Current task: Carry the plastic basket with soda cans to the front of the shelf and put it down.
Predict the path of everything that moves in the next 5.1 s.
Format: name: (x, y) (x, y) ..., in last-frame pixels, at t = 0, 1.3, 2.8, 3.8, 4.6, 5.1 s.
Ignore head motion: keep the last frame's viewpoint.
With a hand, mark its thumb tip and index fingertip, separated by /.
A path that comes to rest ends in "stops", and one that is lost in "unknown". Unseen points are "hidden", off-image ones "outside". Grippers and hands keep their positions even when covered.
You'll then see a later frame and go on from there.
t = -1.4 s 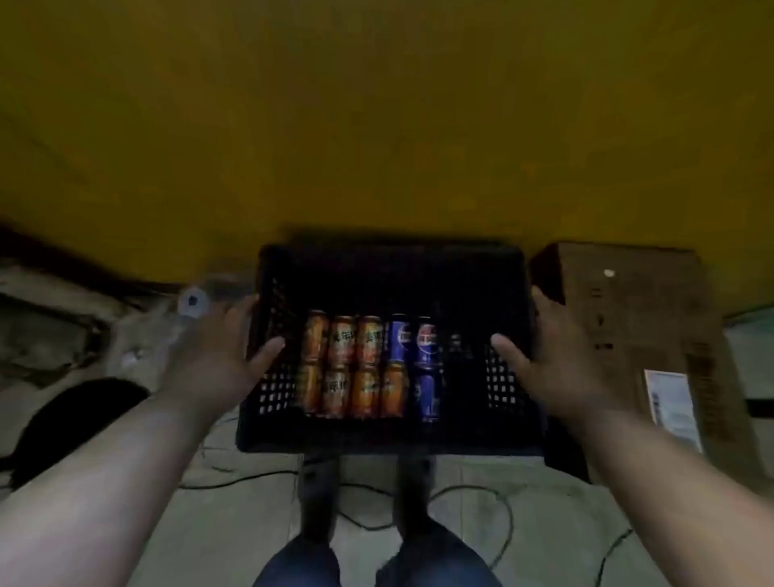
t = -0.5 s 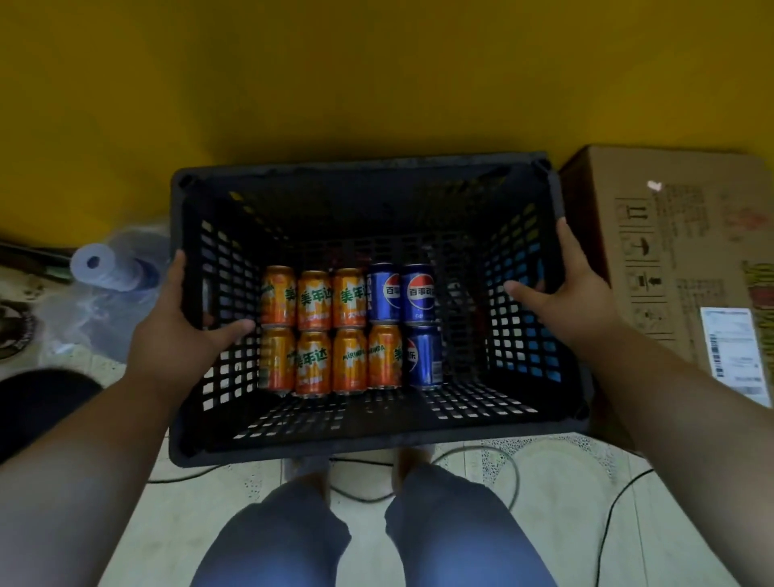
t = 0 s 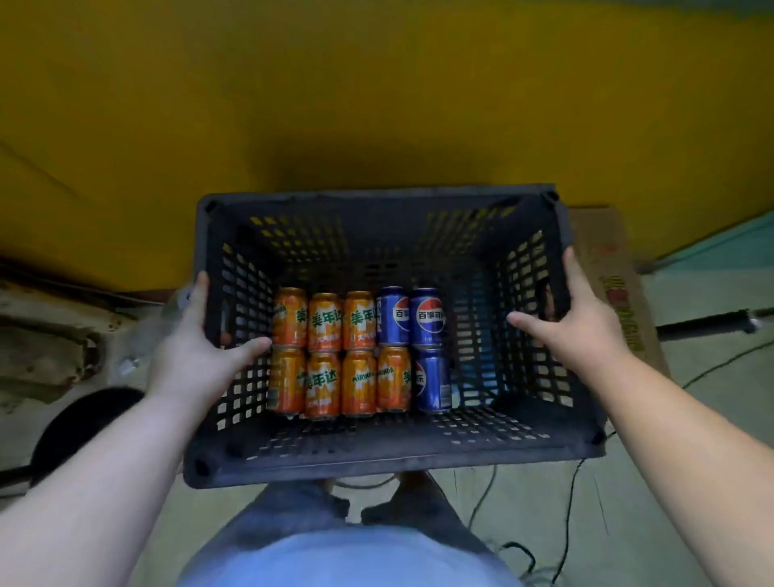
black plastic basket: (389, 336) outside hidden hidden hidden hidden
blue Pepsi can: (427, 317) outside hidden hidden hidden hidden
blue Pepsi can: (393, 316) outside hidden hidden hidden hidden
orange Mirinda can: (359, 320) outside hidden hidden hidden hidden
orange Mirinda can: (324, 322) outside hidden hidden hidden hidden
orange Mirinda can: (289, 317) outside hidden hidden hidden hidden
orange Mirinda can: (393, 379) outside hidden hidden hidden hidden
left hand: (269, 337)/(198, 269) outside unknown

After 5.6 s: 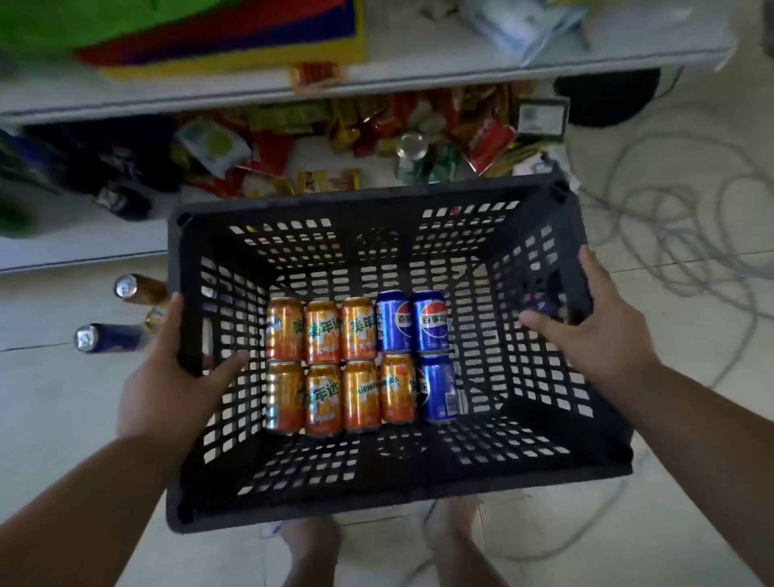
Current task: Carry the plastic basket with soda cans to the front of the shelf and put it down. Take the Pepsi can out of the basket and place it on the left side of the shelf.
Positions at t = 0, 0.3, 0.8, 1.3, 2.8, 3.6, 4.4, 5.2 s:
black plastic basket: (393, 353) (382, 312) (380, 299) (386, 301) stops
blue Pepsi can: (431, 322) (412, 301) (409, 288) (411, 289) (448, 284) hidden hidden hidden
blue Pepsi can: (394, 322) (384, 300) (382, 288) (383, 289) (405, 286) (312, 244) hidden hidden
orange Mirinda can: (358, 329) (357, 307) (360, 299) (371, 291) stops
orange Mirinda can: (322, 332) (329, 310) (332, 302) stops
orange Mirinda can: (285, 329) (298, 306) (304, 299) stops
orange Mirinda can: (398, 389) (390, 354) (389, 344) stops
left hand: (245, 351)/(173, 289) (271, 319)/(224, 277) (285, 323)/(239, 275) (378, 342)/(345, 299) (421, 296)/(381, 273) (385, 285)/(287, 232) unknown
right hand: (520, 311)/(589, 241) (478, 291)/(527, 238) (467, 296)/(513, 247) (420, 310)/(445, 276) (431, 289)/(453, 275) unknown

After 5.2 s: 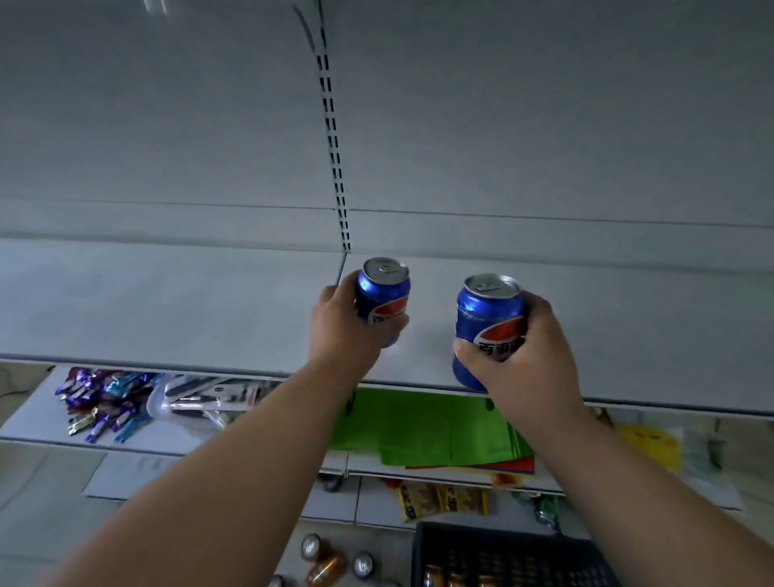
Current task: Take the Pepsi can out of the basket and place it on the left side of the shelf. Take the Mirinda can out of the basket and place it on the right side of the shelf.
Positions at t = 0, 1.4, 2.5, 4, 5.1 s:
blue Pepsi can: (489, 329) (410, 254) (402, 238) stops
blue Pepsi can: (382, 299) (363, 237) stops
orange Mirinda can: (487, 581) (487, 581) (487, 581) outside outside
orange Mirinda can: (457, 581) (457, 581) (457, 581) (457, 581) outside
left hand: (404, 319)/(374, 278) (397, 313)/(366, 274) (483, 421)/(460, 375) outside/(470, 586) outside
right hand: (455, 346)/(497, 298) (389, 279)/(421, 254) (541, 408)/(576, 351) outside outside

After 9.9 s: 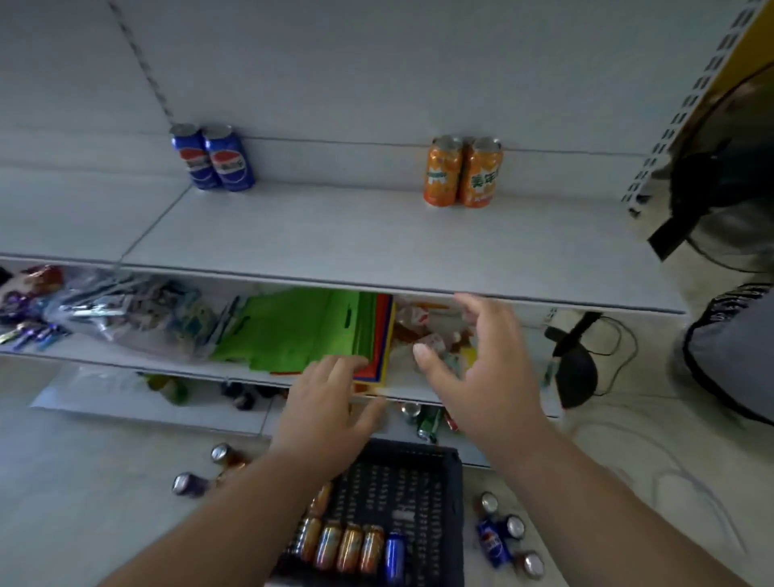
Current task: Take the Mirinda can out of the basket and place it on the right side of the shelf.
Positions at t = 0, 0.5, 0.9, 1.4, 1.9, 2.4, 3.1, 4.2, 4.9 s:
orange Mirinda can: (321, 499) (320, 487) (320, 483) (319, 480) (323, 482) (334, 480) (332, 490) (255, 459) (341, 380)
orange Mirinda can: (371, 551) (371, 551) (371, 551) (371, 551) (371, 551) (371, 551) (363, 551) (279, 536) (416, 468)
left hand: (384, 394)/(368, 360) (333, 466)/(334, 427) (315, 487)/(322, 460) (333, 496)/(322, 483) (337, 497)/(308, 483) (342, 494)/(323, 485) (339, 510)/(330, 490) (255, 505)/(254, 447) (357, 431)/(342, 369)
right hand: (417, 345)/(451, 297) (350, 436)/(389, 401) (336, 479)/(373, 464) (341, 491)/(364, 478) (343, 494)/(362, 480) (351, 501)/(367, 489) (358, 548)/(379, 527) (286, 532)/(332, 513) (433, 444)/(472, 411)

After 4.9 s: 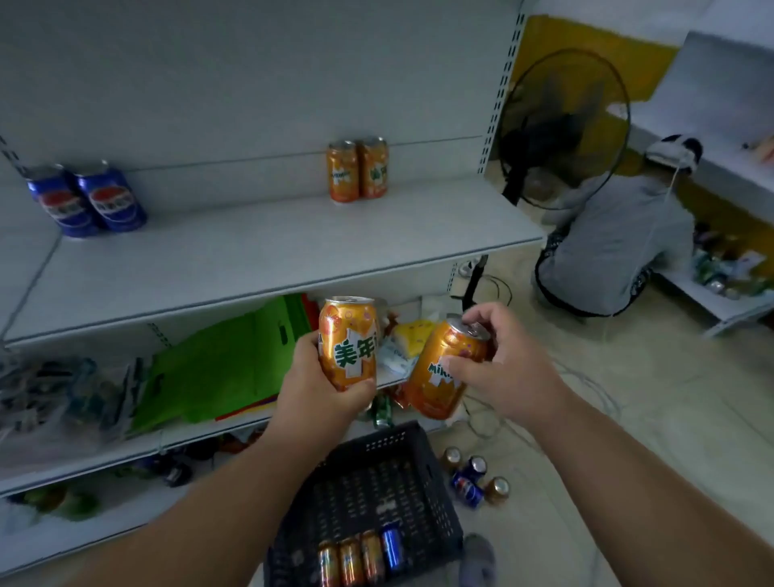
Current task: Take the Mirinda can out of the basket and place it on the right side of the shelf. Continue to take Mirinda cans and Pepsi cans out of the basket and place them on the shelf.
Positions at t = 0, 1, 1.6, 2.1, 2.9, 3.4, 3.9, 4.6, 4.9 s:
orange Mirinda can: (348, 345) (409, 186) (410, 169) (416, 158) (408, 160) (408, 160) (408, 160) hidden hidden
orange Mirinda can: (445, 368) (477, 169) (464, 165) (462, 165) (457, 156) (439, 152) (459, 135) hidden hidden
left hand: (375, 382)/(342, 340) (437, 200)/(404, 187) (427, 183)/(394, 147) (419, 164)/(413, 135) (443, 211)/(418, 192) (446, 212)/(417, 201) (439, 239)/(414, 225) (359, 497)/(330, 502) (349, 540)/(329, 549)
right hand: (441, 358)/(460, 323) (461, 171)/(474, 150) (448, 183)/(458, 151) (447, 190)/(457, 152) (445, 180)/(455, 139) (429, 170)/(437, 133) (445, 197)/(454, 156) (354, 462)/(325, 434) (355, 513)/(332, 491)

